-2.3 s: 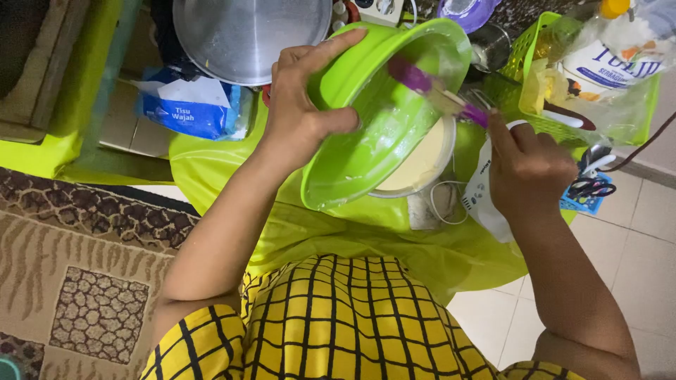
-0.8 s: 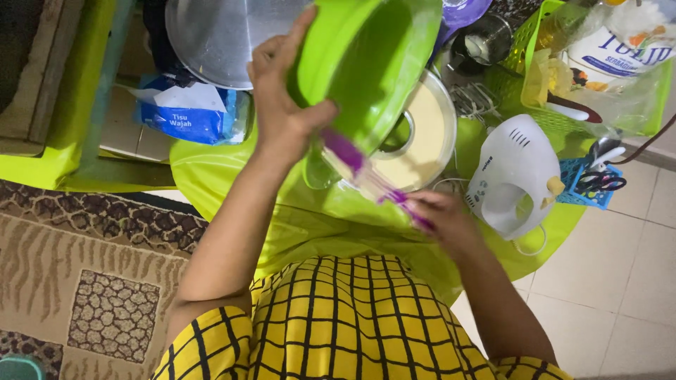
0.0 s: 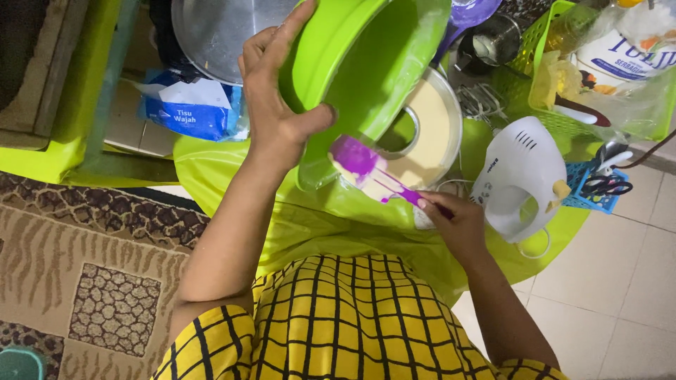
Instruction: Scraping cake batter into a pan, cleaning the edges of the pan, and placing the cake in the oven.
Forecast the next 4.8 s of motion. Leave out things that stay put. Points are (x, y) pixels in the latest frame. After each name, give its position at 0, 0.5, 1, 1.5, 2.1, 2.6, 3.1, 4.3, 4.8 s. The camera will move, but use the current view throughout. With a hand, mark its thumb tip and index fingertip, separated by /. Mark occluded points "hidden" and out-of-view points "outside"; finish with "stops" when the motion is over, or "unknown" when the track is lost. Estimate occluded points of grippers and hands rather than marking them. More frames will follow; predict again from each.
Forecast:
green plastic mixing bowl: (359, 72) (351, 65) (334, 68) (313, 74) (317, 80) (322, 85) (322, 89) (322, 90) (335, 92)
purple spatula: (380, 180) (398, 168) (390, 177) (434, 176) (471, 213) (519, 131) (415, 222) (370, 221) (462, 191)
left hand: (334, 119)/(310, 11) (328, 119)/(292, 10) (295, 99)/outside (274, 98)/(226, 16) (273, 104)/(232, 19) (286, 133)/(233, 35) (281, 118)/(236, 41) (279, 115)/(242, 41) (286, 125)/(255, 34)
right hand: (422, 205)/(420, 194) (437, 201)/(434, 192) (424, 210)/(424, 197) (469, 220)/(466, 203) (513, 264)/(506, 247) (544, 187)/(548, 171) (466, 240)/(457, 217) (408, 236)/(405, 218) (514, 226)/(502, 213)

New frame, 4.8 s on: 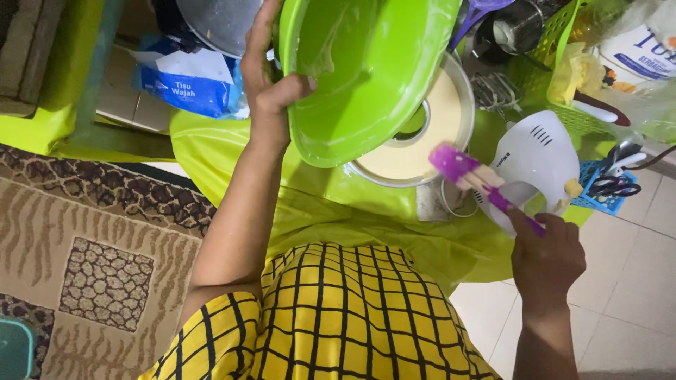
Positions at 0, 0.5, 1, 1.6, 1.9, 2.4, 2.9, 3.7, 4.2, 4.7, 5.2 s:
green plastic mixing bowl: (364, 65) (389, 65) (384, 48) (420, 52) (425, 61) (432, 75) (426, 46) (447, 102) (453, 122) (453, 135) (400, 108)
purple spatula: (477, 182) (508, 162) (430, 154) (457, 141) (459, 142) (502, 125) (431, 155) (472, 126) (490, 123) (449, 123) (460, 152)
left hand: (309, 99)/outside (339, 114)/outside (361, 129)/(307, 31) (389, 162)/(352, 56) (382, 155)/(344, 42) (384, 162)/(360, 49) (399, 160)/(365, 57) (412, 171)/(404, 65) (392, 157)/(397, 48) (384, 144)/(395, 53) (330, 107)/(329, 53)
right hand: (528, 219)/(517, 206) (523, 225)/(535, 212) (434, 219)/(440, 201) (451, 205)/(456, 186) (451, 205)/(461, 190) (478, 195)/(491, 183) (434, 209)/(440, 196) (452, 187)/(464, 179) (479, 186)/(487, 178) (465, 189)/(465, 180) (478, 212)/(482, 199)

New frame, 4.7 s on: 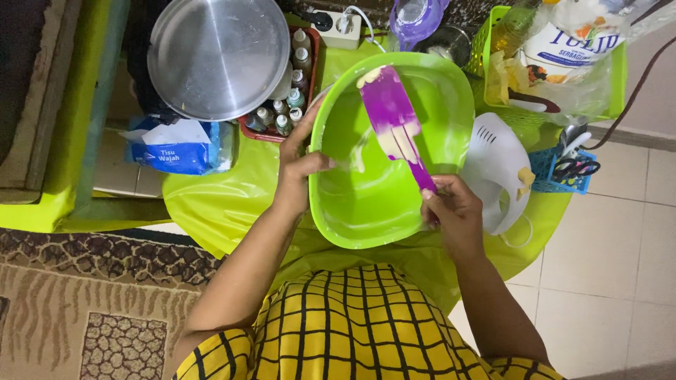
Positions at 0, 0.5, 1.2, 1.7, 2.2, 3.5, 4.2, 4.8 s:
green plastic mixing bowl: (389, 148) (352, 134) (292, 111) (359, 150) (365, 167) (369, 148) (363, 154) (261, 106)
purple spatula: (400, 137) (417, 160) (469, 215) (428, 168) (425, 153) (371, 156) (373, 152) (418, 195)
left hand: (329, 168)/(324, 91) (287, 145)/(281, 100) (227, 133)/(234, 99) (295, 167)/(309, 90) (323, 191)/(333, 103) (307, 133)/(311, 83) (299, 137)/(306, 93) (176, 112)/(187, 100)
right hand: (429, 194)/(427, 185) (447, 212)/(448, 199) (507, 253)/(500, 238) (472, 198)/(477, 189) (474, 181)/(472, 181) (426, 171)/(429, 174) (427, 174)/(427, 176) (456, 231)/(442, 218)

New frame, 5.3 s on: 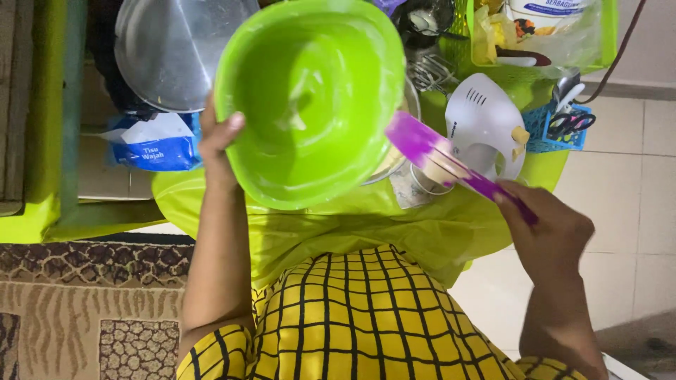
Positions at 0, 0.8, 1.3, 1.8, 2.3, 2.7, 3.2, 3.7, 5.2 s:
green plastic mixing bowl: (309, 103) (352, 140) (345, 118) (350, 106) (299, 96) (258, 91) (327, 109) (347, 116) (259, 80)
purple spatula: (449, 164) (389, 122) (383, 133) (372, 152) (399, 126) (421, 175) (409, 142) (376, 155) (451, 186)
left hand: (240, 125)/(237, 70) (300, 126)/(314, 69) (302, 120)/(291, 53) (307, 113)/(286, 47) (256, 109)/(229, 63) (190, 109)/(168, 64) (274, 133)/(253, 62) (304, 143)/(278, 65) (192, 128)/(187, 85)
right hand: (498, 195)/(503, 181) (450, 104)/(451, 101) (442, 137)/(444, 128) (418, 167)/(419, 159) (443, 173)/(445, 162) (466, 211)/(449, 197) (453, 175)/(454, 163) (419, 176)/(421, 162) (500, 217)/(490, 203)

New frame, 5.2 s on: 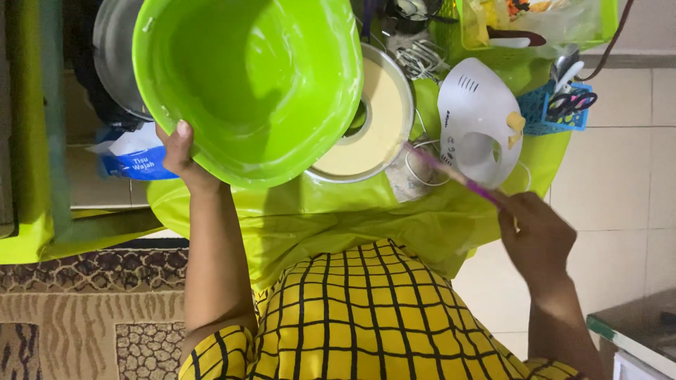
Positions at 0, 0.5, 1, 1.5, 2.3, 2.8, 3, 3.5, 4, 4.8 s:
green plastic mixing bowl: (248, 76) (300, 82) (302, 77) (307, 86) (349, 102) (351, 107) (360, 111) (366, 106) (335, 99) (349, 106)
purple spatula: (454, 174) (403, 136) (355, 184) (380, 128) (336, 121) (330, 172) (335, 152) (342, 144) (405, 106) (375, 104)
left hand: (183, 130)/(176, 86) (240, 156)/(195, 61) (260, 156)/(201, 69) (250, 166)/(200, 73) (250, 161)/(243, 111) (233, 152)/(241, 102) (245, 156)/(250, 107) (261, 157)/(262, 108) (238, 126)/(233, 93) (289, 140)/(264, 79)
right hand: (507, 203)/(496, 190) (456, 165)/(458, 153) (410, 204)/(406, 189) (435, 161)/(430, 151) (395, 157)/(386, 154) (385, 186)/(378, 188) (388, 172)/(377, 175) (386, 174)/(373, 176) (445, 160)/(450, 139) (423, 147)/(426, 131)

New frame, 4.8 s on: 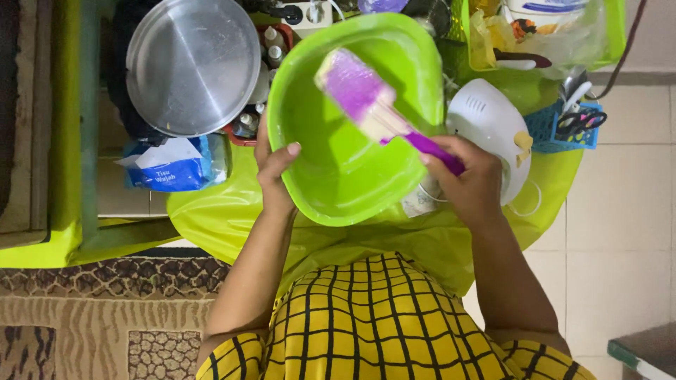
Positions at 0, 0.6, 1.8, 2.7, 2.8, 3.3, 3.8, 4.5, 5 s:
green plastic mixing bowl: (355, 118) (318, 108) (200, 183) (228, 195) (233, 190) stops
purple spatula: (380, 116) (334, 124) (408, 150) (437, 147) (402, 144) (337, 127) (343, 138) (350, 150) (334, 133)
left hand: (298, 151)/(274, 94) (275, 147)/(232, 99) (124, 211)/(137, 190) (192, 245)/(196, 233) (193, 237)/(164, 242) (346, 182)/(346, 176) (330, 182)/(339, 190) (329, 191)/(335, 203) (317, 180)/(327, 182)
right hand: (427, 158)/(430, 142) (382, 171)/(379, 155) (464, 191)/(447, 174) (473, 194)/(470, 173) (436, 193)/(434, 176) (345, 181)/(355, 162) (375, 173)/(333, 171) (387, 156)/(355, 153) (405, 196)/(401, 159)

